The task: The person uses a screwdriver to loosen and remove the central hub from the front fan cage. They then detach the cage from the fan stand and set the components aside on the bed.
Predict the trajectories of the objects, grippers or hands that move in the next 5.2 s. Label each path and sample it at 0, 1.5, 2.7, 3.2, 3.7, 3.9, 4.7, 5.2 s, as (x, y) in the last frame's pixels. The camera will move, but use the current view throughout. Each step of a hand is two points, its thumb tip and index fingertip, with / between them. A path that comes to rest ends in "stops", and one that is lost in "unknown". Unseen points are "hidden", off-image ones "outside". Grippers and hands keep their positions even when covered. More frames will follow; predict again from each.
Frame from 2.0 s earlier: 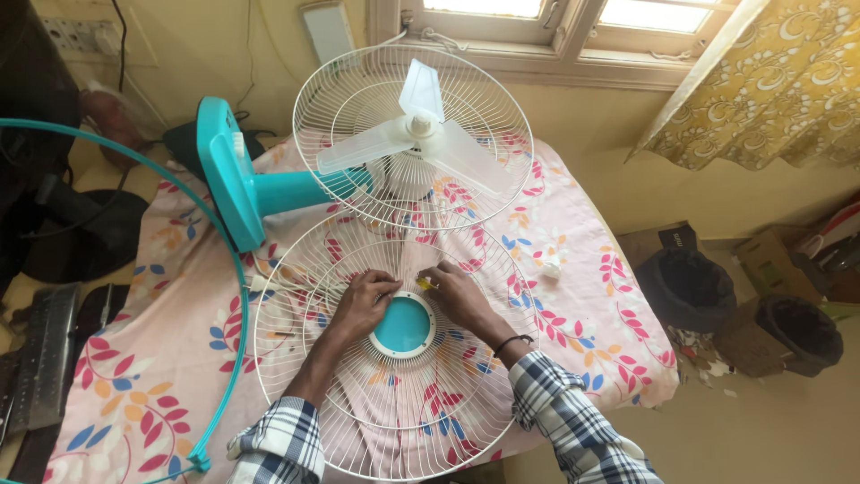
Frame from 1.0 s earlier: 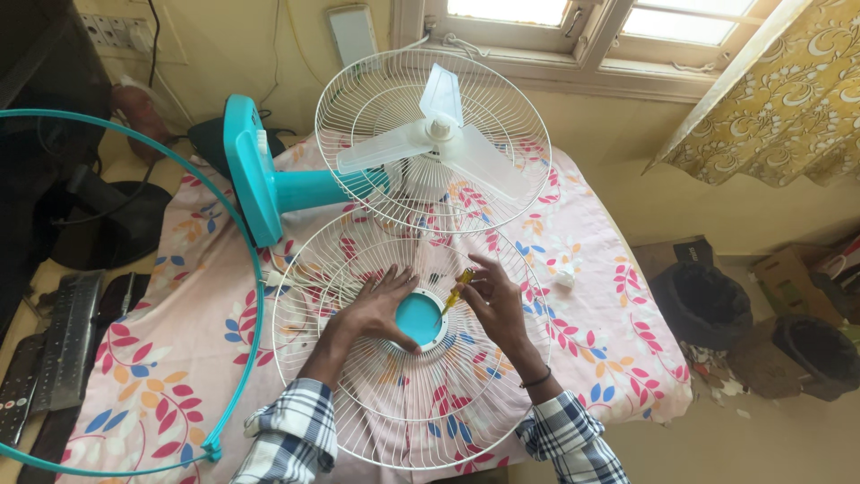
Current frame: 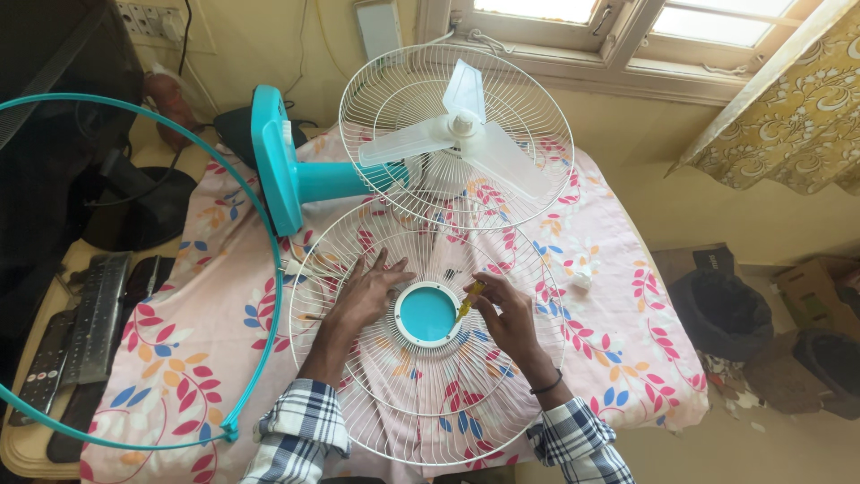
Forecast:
left hand: (390, 294)/(412, 279) (398, 290)/(410, 281) (398, 290)/(409, 280) (403, 289)/(411, 280) (411, 298)/(410, 273) stops
right hand: (474, 296)/(476, 273) (461, 306)/(459, 286) (455, 313)/(445, 301) (452, 320)/(451, 303) (458, 299)/(458, 276) (453, 303)/(442, 288) (455, 298)/(448, 280) (454, 301)/(458, 287)

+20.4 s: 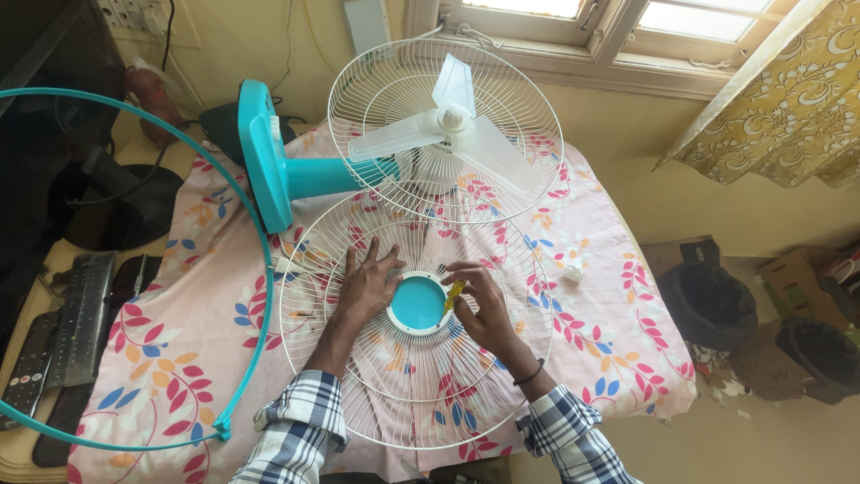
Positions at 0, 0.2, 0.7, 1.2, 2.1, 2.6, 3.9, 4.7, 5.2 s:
yellow screwdriver: (451, 297) (453, 297) (453, 296) (451, 297) (453, 294) (453, 296) (450, 298) (465, 280) (459, 283)
right hand: (456, 298)/(453, 278) (445, 296)/(452, 277) (460, 294)/(452, 277) (451, 291)/(460, 267) (455, 290)/(458, 274) (443, 297)/(449, 280) (459, 291)/(455, 277) (461, 288)/(466, 269) (435, 331)/(434, 316)

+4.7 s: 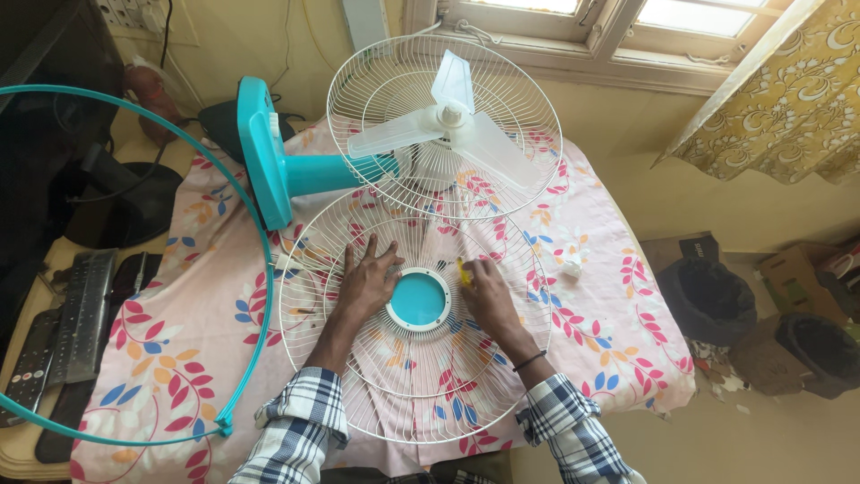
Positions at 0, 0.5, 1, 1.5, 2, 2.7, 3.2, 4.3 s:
right hand: (460, 285)/(466, 266) (435, 328)/(434, 313) (436, 322)/(438, 318) (440, 324)/(434, 317) (440, 317)/(442, 312) (505, 278)/(503, 266) (542, 287)/(544, 281) (472, 277)/(473, 267)

